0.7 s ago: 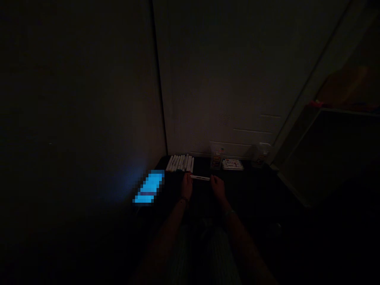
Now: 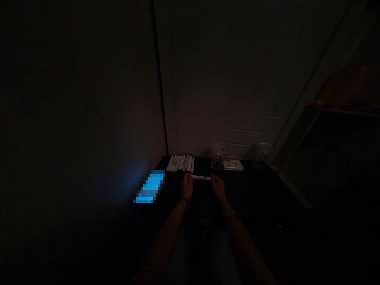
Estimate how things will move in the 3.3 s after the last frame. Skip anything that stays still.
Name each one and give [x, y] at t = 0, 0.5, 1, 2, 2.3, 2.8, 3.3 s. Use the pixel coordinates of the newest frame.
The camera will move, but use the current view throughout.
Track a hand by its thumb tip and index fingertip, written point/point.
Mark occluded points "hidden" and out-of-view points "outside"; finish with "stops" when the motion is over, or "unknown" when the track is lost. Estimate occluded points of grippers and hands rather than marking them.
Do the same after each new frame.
white marker pen: [201, 177] [201, 177] [201, 178] [200, 178] [199, 179] [200, 176] [225, 141]
right hand: [213, 176]/[210, 181] [213, 176]/[211, 181] [213, 176]/[211, 178] [212, 176]/[211, 178] [208, 179]/[207, 177] [200, 178]/[200, 176] [228, 138]/[229, 138]

